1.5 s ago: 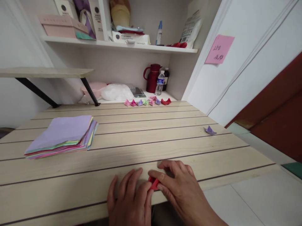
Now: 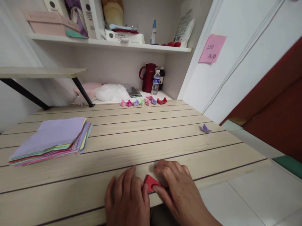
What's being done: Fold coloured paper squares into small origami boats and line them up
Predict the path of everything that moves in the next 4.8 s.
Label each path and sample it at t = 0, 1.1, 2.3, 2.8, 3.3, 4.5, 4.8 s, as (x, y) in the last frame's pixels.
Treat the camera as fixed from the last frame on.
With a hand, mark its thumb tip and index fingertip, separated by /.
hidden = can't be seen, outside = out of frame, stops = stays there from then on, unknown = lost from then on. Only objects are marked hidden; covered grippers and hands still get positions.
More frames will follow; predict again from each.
red origami paper: (151, 184) (154, 184) (152, 185) (152, 182) (153, 178) (157, 155) (138, 119)
left hand: (140, 184)/(142, 182) (142, 187)/(147, 187) (136, 191)/(141, 173) unknown
right hand: (154, 183)/(154, 174) (164, 181)/(163, 186) (157, 178)/(163, 182) (185, 174)/(174, 160) (164, 204)/(152, 187) (157, 158)/(163, 160) (136, 117)/(140, 121)

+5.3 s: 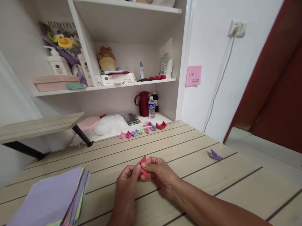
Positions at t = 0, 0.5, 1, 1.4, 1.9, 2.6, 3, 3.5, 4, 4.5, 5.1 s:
red origami paper: (143, 166) (143, 168) (135, 165) (137, 166) (140, 168) (142, 171) (143, 169) (144, 171) outside outside outside
left hand: (142, 165)/(142, 170) (141, 167)/(142, 168) (134, 163)/(140, 170) (135, 165)/(139, 167) (137, 167)/(142, 169) (139, 168)/(145, 172) (141, 167)/(144, 169) (143, 167)/(146, 171) (158, 223)/(154, 218) outside outside
right hand: (140, 163)/(146, 167) (139, 166)/(145, 170) (138, 178)/(139, 168) (137, 174)/(139, 168) (142, 165)/(137, 160) (142, 166)/(137, 169) (140, 169)/(137, 166) (145, 171)/(145, 171) outside outside outside

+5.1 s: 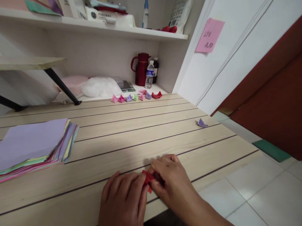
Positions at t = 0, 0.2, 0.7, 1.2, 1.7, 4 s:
red origami paper: (148, 180) (148, 181) (148, 181) (147, 182) (147, 182) (150, 210)
left hand: (144, 188)/(146, 177) (138, 190)/(143, 179) (136, 192)/(143, 179) (133, 200)/(144, 182) (125, 208)/(146, 187) (145, 205)/(145, 219)
right hand: (156, 179)/(153, 181) (157, 181)/(152, 181) (163, 183)/(148, 179) (163, 180)/(152, 182) (165, 181)/(149, 183) (162, 192)/(152, 211)

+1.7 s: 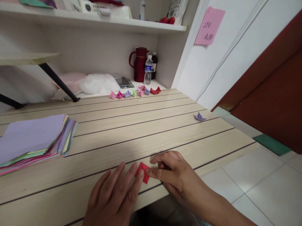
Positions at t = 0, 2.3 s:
red origami paper: (143, 173) (144, 196)
left hand: (123, 197)/(142, 177) (138, 191)/(139, 204)
right hand: (161, 171)/(145, 173) (156, 180)/(147, 197)

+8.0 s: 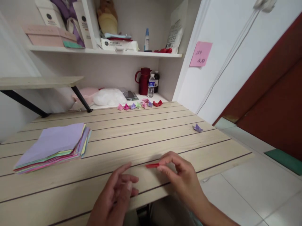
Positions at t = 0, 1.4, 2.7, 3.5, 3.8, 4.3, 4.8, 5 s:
red origami paper: (153, 166) (137, 129) (137, 130) (140, 130) (139, 131) (143, 122) stops
left hand: (129, 180)/(129, 169) (135, 129)/(134, 131) (135, 131)/(134, 132) (138, 132)/(137, 133) (138, 132)/(136, 133) (131, 124)/(130, 126) (137, 126)/(139, 127) (138, 128)/(140, 129)
right hand: (158, 165)/(161, 170) (138, 134)/(137, 125) (141, 131)/(138, 123) (142, 134)/(138, 126) (141, 131)/(138, 126) (144, 119)/(145, 126) stops

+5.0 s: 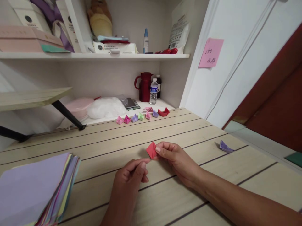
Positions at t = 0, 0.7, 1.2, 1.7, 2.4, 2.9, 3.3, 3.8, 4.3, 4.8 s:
red origami paper: (152, 150) (150, 153) (147, 158) (146, 162) (146, 159) (145, 160) (144, 159) (146, 160) (146, 162) (149, 162)
left hand: (147, 162)/(149, 160) (145, 162)/(148, 162) (142, 157)/(137, 186) (144, 158)/(142, 177) (141, 159)/(132, 187) (141, 157)/(133, 186) (141, 157)/(137, 183) (144, 160)/(142, 177) (140, 156)/(139, 186) (147, 159)/(146, 169)
right hand: (155, 147)/(156, 155) (152, 151)/(154, 157) (152, 156)/(150, 159) (153, 161)/(148, 164) (149, 164)/(145, 152) (149, 162)/(146, 152) (150, 161)/(147, 153) (148, 162)/(147, 157) (148, 162)/(144, 163) (153, 162)/(145, 164)

